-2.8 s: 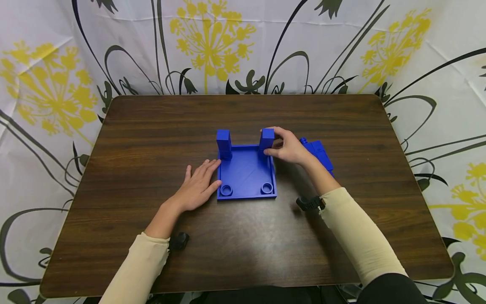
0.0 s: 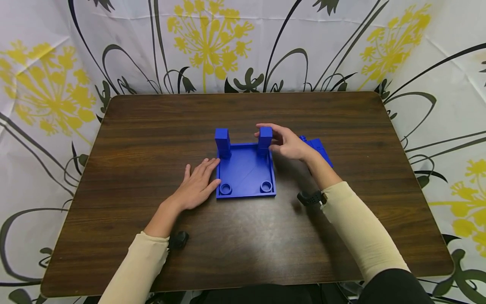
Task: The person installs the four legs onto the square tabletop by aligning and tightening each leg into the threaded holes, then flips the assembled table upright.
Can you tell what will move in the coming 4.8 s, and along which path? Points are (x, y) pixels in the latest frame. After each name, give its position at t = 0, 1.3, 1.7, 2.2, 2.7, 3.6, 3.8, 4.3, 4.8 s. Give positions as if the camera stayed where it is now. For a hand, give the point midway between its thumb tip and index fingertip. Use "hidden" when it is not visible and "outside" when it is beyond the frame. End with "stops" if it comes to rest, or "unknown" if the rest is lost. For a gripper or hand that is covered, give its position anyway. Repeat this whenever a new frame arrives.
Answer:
blue square table leg: (309, 149) (309, 149) (309, 149) (309, 149) (309, 149) (309, 149) (309, 151) (308, 154) (303, 163)
right hand: (254, 137) (253, 142) (253, 143) (253, 142) (253, 142) (262, 142) (282, 148) (301, 161) (299, 168)

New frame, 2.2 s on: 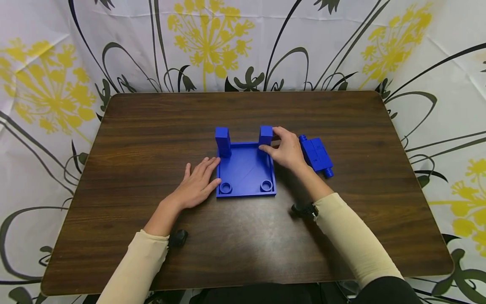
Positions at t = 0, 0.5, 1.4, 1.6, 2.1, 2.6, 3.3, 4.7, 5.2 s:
blue square table leg: (310, 153) (310, 153) (310, 153) (309, 153) (308, 153) (304, 163) (307, 163) (226, 175) (222, 179)
right hand: (253, 141) (253, 142) (262, 141) (283, 147) (301, 160) (299, 167) (302, 165) (213, 169) (208, 175)

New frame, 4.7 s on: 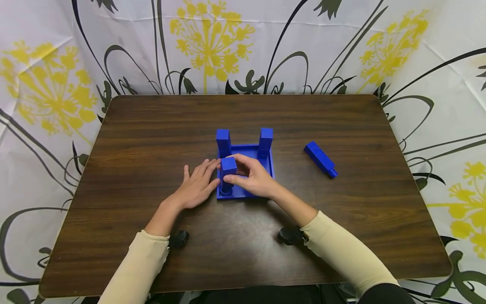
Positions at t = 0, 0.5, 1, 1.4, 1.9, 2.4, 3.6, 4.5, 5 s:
right hand: (215, 170) (209, 177) (211, 178) (212, 175) (211, 178) (213, 181) (212, 178) (211, 180) (210, 185)

